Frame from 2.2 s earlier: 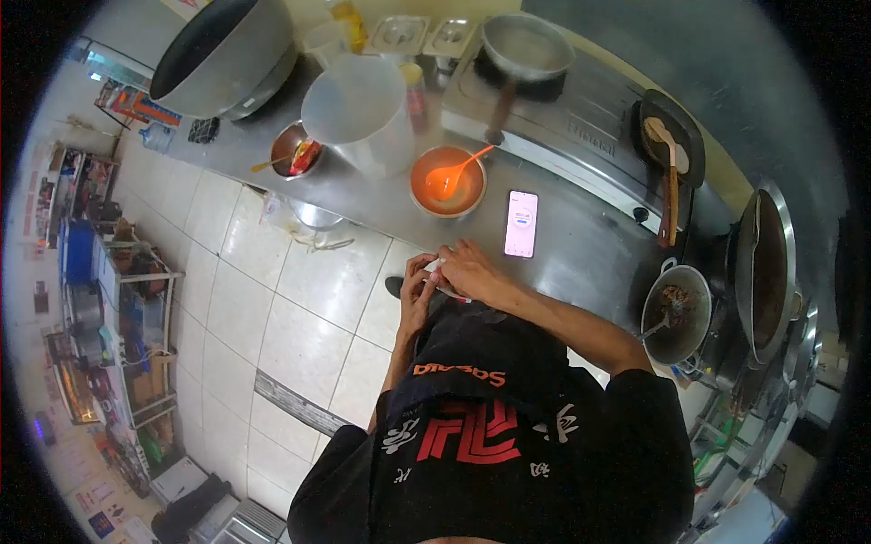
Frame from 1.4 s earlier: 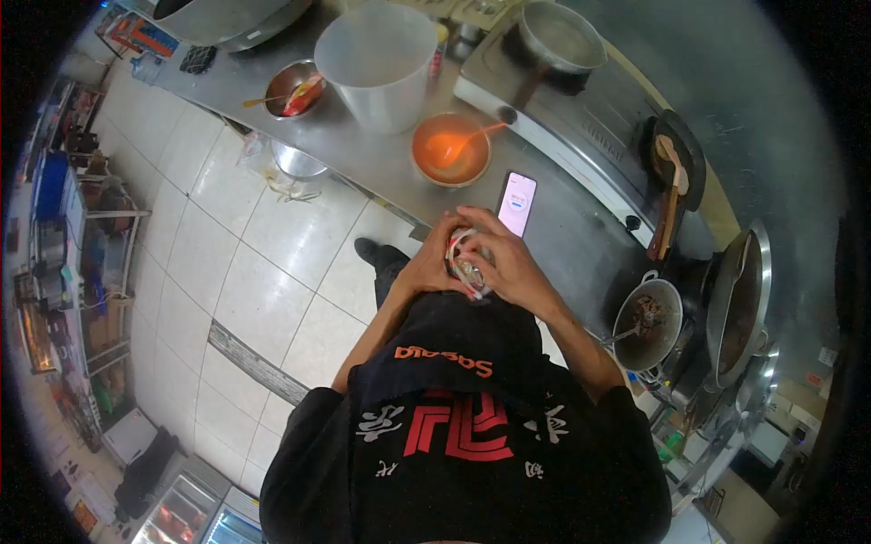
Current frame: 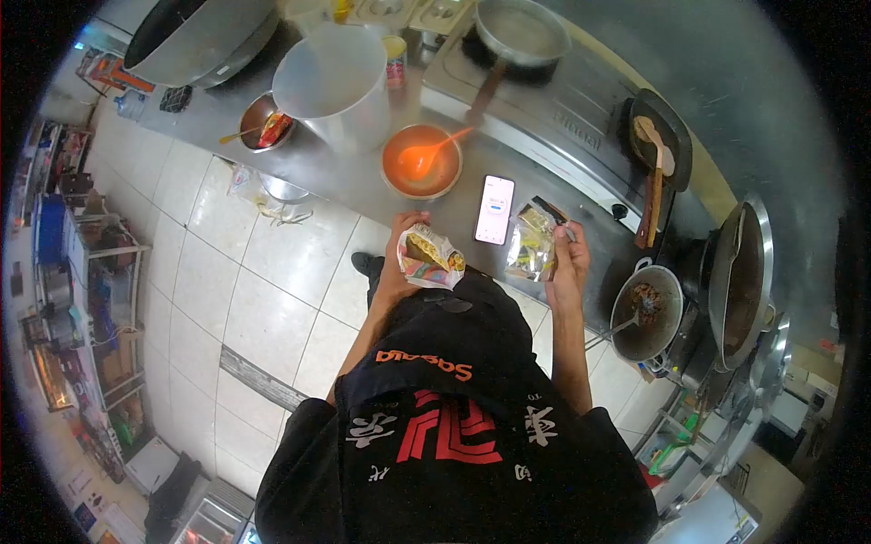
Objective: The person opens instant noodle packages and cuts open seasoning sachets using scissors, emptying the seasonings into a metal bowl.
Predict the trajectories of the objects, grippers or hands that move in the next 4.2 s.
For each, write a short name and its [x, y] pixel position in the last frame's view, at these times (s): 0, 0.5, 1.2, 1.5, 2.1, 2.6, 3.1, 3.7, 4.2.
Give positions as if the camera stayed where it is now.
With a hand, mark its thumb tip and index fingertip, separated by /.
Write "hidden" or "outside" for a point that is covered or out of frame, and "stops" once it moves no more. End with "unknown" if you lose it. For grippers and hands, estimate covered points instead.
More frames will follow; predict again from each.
instant noodle package: [430, 258] [414, 232] [449, 230] [472, 237] [466, 257] [466, 257] [466, 257] hidden hidden
clear oil and sauce sachet: [543, 215] [561, 240] [554, 280] [559, 292] [517, 245] [485, 336] [497, 474] outside outside
silver foil seasoning sachet: [529, 253] [530, 267] [520, 300] [512, 304] [543, 270] [543, 270] [543, 270] hidden hidden
left hand: [446, 264]/[428, 219] [437, 240]/[419, 221] [452, 225]/[430, 210] [483, 254]/[472, 221] [509, 262]/[516, 242] [473, 336]/[497, 331] [511, 465]/[519, 462] outside outside
right hand: [564, 229]/[558, 223] [573, 256]/[572, 254] [561, 296]/[561, 294] [563, 312]/[564, 308] [587, 307]/[584, 301] [499, 346]/[501, 333] [491, 488]/[495, 484] outside outside

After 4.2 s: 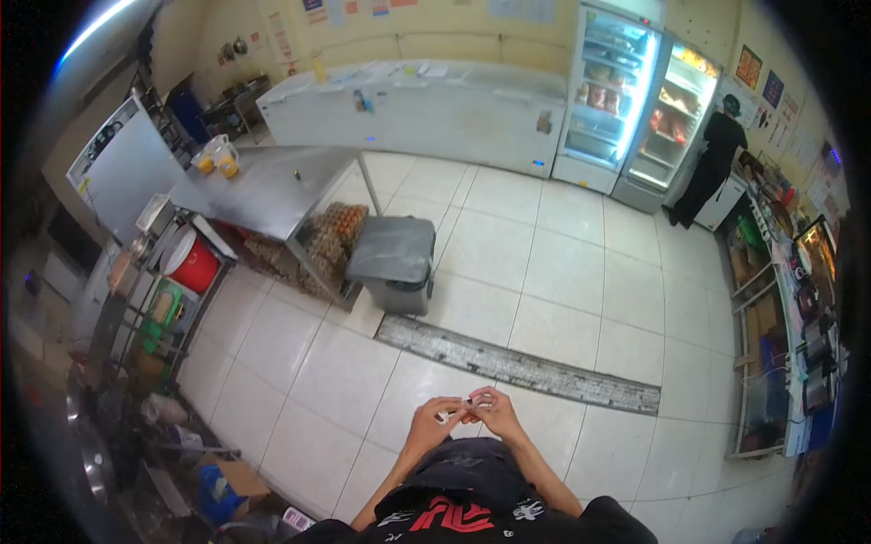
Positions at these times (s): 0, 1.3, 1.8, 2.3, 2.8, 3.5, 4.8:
clear oil and sauce sachet: [465, 407] [650, 367] [688, 387] [759, 393] [781, 431] [791, 434] [762, 482]
pink-handled scissors: hidden hidden hidden hidden hidden [809, 402] [799, 435]
left hand: [462, 408]/[461, 400] [656, 365]/[653, 366] [692, 383]/[694, 383] [765, 387]/[768, 389] [786, 425]/[784, 430] [802, 407]/[802, 407] [791, 436]/[791, 433]
right hand: [467, 409]/[470, 397] [651, 374]/[647, 376] [690, 392]/[691, 395] [754, 400]/[751, 403] [780, 435]/[775, 444] [792, 436]/[790, 438] [763, 483]/[762, 480]

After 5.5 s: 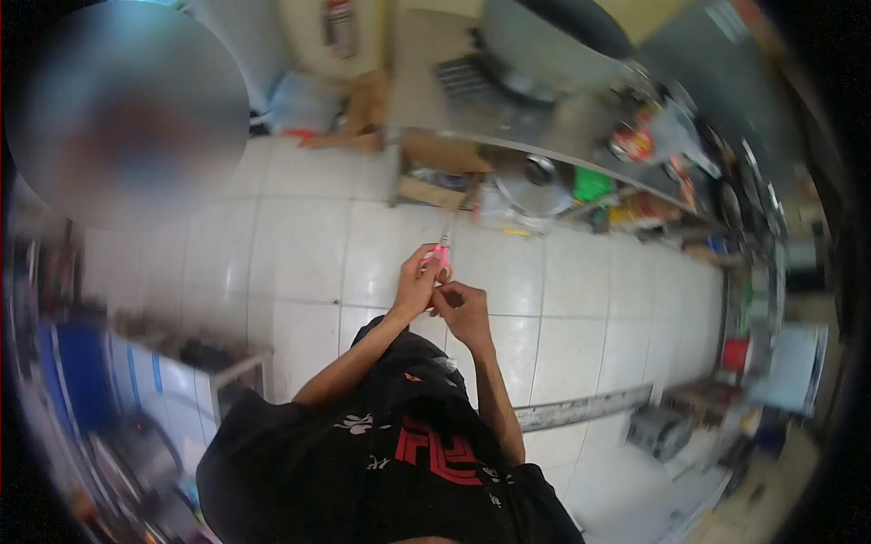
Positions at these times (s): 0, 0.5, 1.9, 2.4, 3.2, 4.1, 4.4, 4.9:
clear oil and sauce sachet: [438, 302] [591, 290] [719, 239] [701, 174] [690, 165] [686, 172] [689, 165] [690, 161]
pink-handled scissors: [442, 254] [643, 274] [740, 245] [719, 197] [711, 174] [710, 152] stops
orange plastic ladle: [676, 162] [676, 162] [676, 162] [676, 162] [676, 162] [688, 161] [694, 141] [699, 132]
left hand: [442, 258]/[448, 248] [614, 272]/[613, 284] [721, 238]/[718, 241] [704, 175]/[699, 173] [693, 168]/[687, 166] [690, 173]/[683, 171] [693, 166]/[685, 164] [693, 163]/[687, 160]
right hand: [434, 293]/[434, 297] [603, 296]/[599, 287] [723, 248]/[725, 250] [703, 205]/[700, 203] [697, 185]/[693, 189] [696, 163]/[695, 155] [709, 160]/[710, 157] [702, 154]/[703, 153]

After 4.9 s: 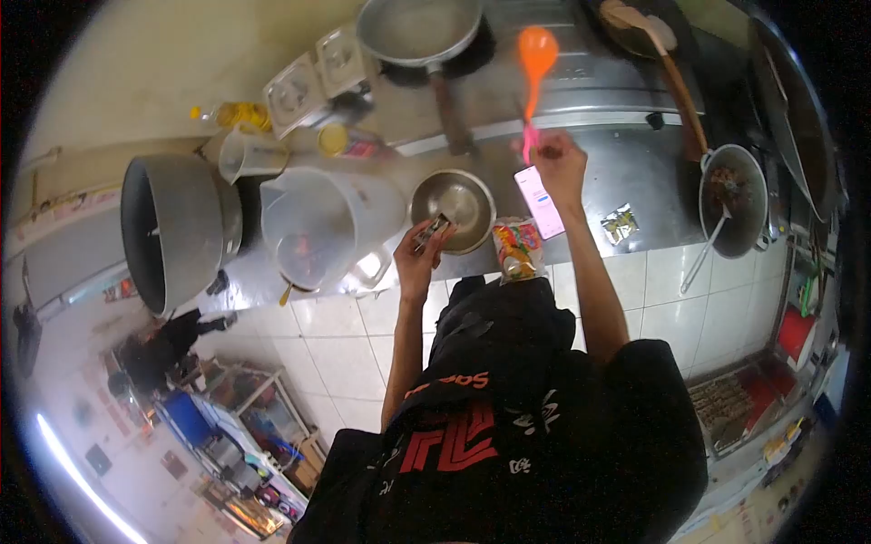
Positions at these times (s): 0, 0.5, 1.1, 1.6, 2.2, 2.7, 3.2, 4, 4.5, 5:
pink-handled scissors: [528, 136] [471, 254] [473, 251] [470, 251] [465, 240] [461, 235] [459, 236] [480, 235] [525, 262] [520, 257]
right hand: [531, 149]/[536, 141] [471, 264]/[474, 261] [472, 260]/[482, 263] [467, 261]/[481, 262] [461, 251]/[486, 254] [467, 239]/[479, 247] [463, 241]/[477, 245] [485, 253]/[498, 243] [521, 271]/[530, 269] [511, 270]/[523, 265]

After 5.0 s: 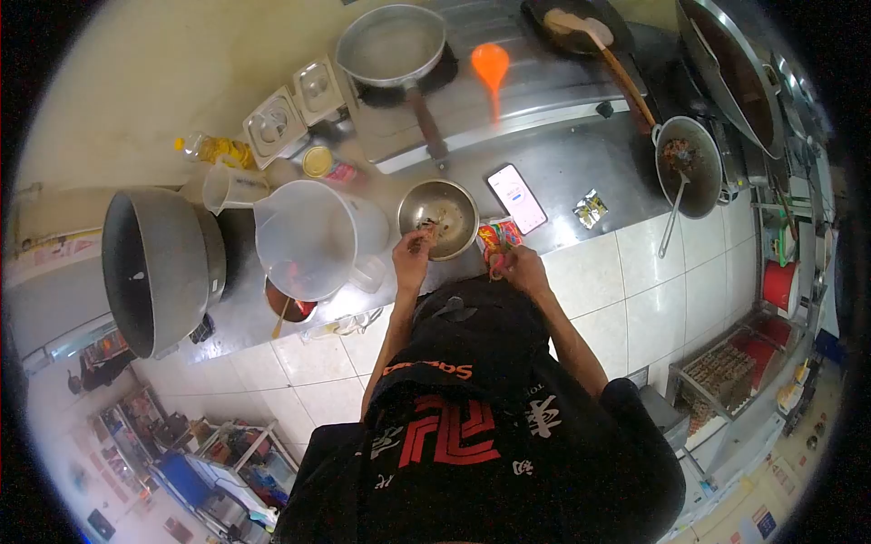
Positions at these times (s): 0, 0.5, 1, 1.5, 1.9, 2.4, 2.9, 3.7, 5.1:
pink-handled scissors: [505, 253] [501, 242] [501, 242] [501, 242] [501, 242] [501, 242] [501, 242] [501, 242] [581, 204]
left hand: [425, 237]/[427, 233] [428, 239]/[428, 234] [433, 241]/[424, 237] [432, 248]/[422, 246] [426, 241]/[418, 239] [432, 242]/[424, 236] [434, 243]/[425, 242] [431, 248]/[423, 245] [448, 248]/[450, 247]
right hand: [499, 266]/[509, 259] [437, 238]/[431, 241] [437, 230]/[435, 229] [431, 243]/[431, 241] [426, 232]/[428, 231] [426, 225]/[427, 225] [439, 229]/[437, 232] [424, 226]/[426, 226] [572, 223]/[585, 203]

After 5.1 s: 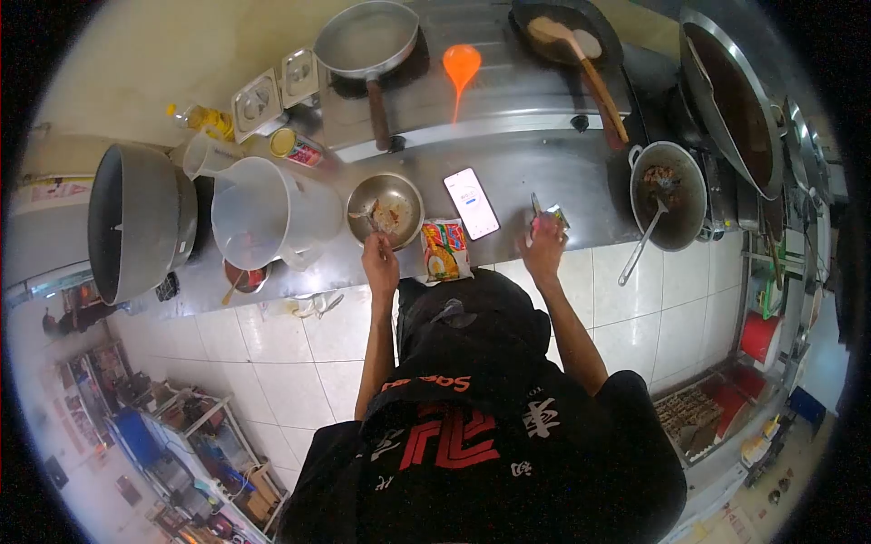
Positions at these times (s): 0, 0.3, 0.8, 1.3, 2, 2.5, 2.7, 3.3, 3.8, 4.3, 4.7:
instant noodle package: [445, 250] [445, 250] [445, 250] [445, 250] [445, 250] [443, 249] [442, 247] [435, 255] [432, 263] [436, 255] [377, 221]
clear oil and sauce sachet: [369, 218] [365, 223] [372, 223] [360, 229] [363, 239] [360, 237] [365, 236] [369, 224] [373, 226] [371, 223] [331, 212]
silver foil seasoning sachet: [557, 219] [557, 219] [554, 224] [574, 209] [443, 213] [444, 220] [450, 218] hidden hidden hidden hidden
left hand: [385, 240]/[387, 240] [382, 243]/[385, 243] [388, 239]/[391, 239] [378, 247]/[383, 245] [377, 252]/[383, 256] [374, 253]/[378, 254] [374, 250]/[377, 250] [386, 245]/[388, 242] [386, 240]/[388, 241] [382, 236]/[386, 236] [351, 226]/[354, 225]
right hand: [525, 235]/[542, 215] [558, 219]/[569, 208] [560, 223]/[568, 219] [586, 214]/[592, 208] [446, 211]/[439, 207] [453, 237]/[455, 229] [455, 233]/[450, 221] [447, 247]/[444, 242] [433, 274]/[441, 247] [451, 255]/[449, 236] [397, 213]/[388, 201]

